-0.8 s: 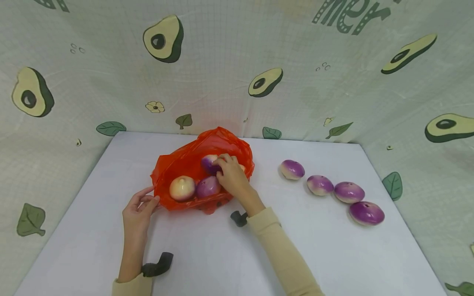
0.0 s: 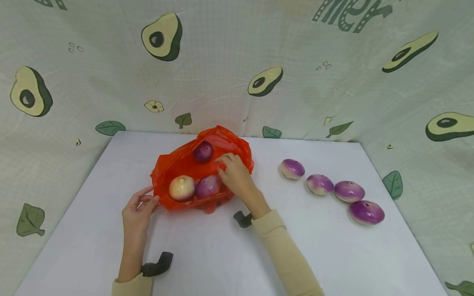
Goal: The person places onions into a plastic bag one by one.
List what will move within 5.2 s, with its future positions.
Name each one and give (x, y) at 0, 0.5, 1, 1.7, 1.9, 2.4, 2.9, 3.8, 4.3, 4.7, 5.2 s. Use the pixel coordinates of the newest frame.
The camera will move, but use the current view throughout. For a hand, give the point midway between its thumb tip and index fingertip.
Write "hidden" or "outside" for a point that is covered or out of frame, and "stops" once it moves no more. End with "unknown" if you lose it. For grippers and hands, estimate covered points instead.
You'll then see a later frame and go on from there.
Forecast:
purple and cream onion: (292, 169) (292, 169) (292, 169) (292, 169) (292, 169) (292, 169) (290, 167) (294, 167) (287, 171) (287, 171) (280, 167)
right hand: (217, 166) (220, 165) (231, 163) (255, 158) (263, 158) (280, 161) (288, 164) (295, 167) (287, 171) (291, 172) (286, 167)

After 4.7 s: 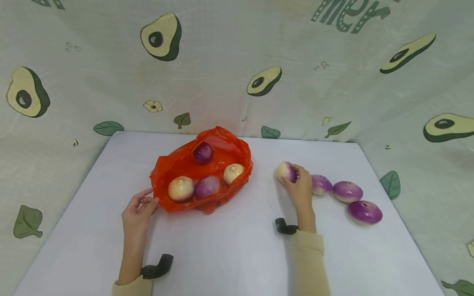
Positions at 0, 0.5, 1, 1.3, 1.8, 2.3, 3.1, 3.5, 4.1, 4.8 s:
purple and cream onion: (286, 173) (280, 168) (267, 158) (250, 156) (232, 162) (214, 164) (202, 170) stops
right hand: (290, 172) (285, 168) (271, 158) (255, 156) (233, 161) (213, 164) (202, 169) (213, 169) (243, 168) (277, 169)

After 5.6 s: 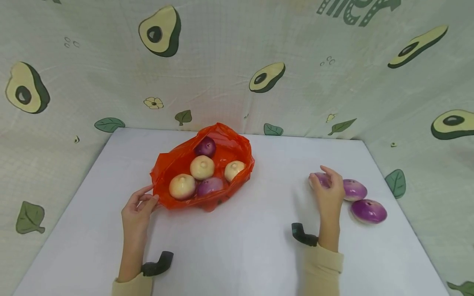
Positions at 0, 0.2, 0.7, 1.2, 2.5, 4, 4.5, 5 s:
purple and cream onion: (321, 181) (321, 181) (323, 183) (322, 182) (313, 178) (242, 164) (213, 164) (196, 164)
right hand: (321, 172) (329, 175) (334, 180) (337, 181) (325, 177) (246, 162) (215, 163) (194, 162)

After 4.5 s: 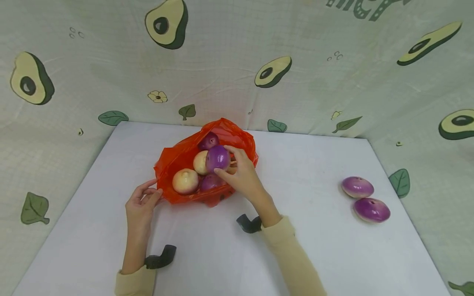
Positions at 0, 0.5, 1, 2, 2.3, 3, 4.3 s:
purple and cream onion: (218, 160) (200, 159) (193, 161) (196, 167) (195, 169) (197, 172) (200, 173)
right hand: (219, 159) (198, 157) (191, 160) (195, 167) (194, 170) (197, 170) (300, 163)

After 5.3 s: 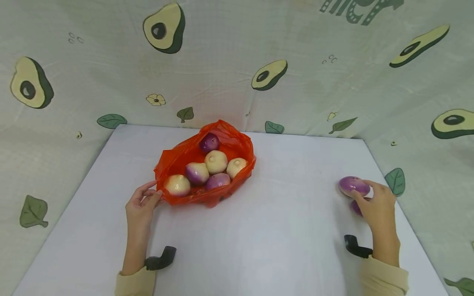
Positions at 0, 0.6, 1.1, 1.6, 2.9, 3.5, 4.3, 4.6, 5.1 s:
large purple onion: (358, 207) (358, 207) (366, 209) (347, 203) (290, 177) (245, 163) (201, 158) (196, 157) (180, 163)
right hand: (366, 188) (389, 204) (382, 205) (360, 200) (298, 174) (249, 159) (203, 151) (196, 151) (184, 156)

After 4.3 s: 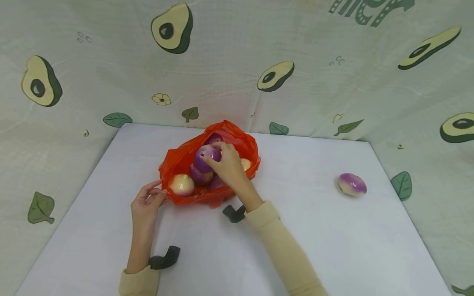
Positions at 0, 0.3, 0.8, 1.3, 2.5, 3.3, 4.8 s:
large purple onion: (207, 158) (201, 157) (185, 162) (194, 158) stops
right hand: (208, 151) (202, 151) (189, 155) (193, 158) (264, 154) (315, 160) (365, 179)

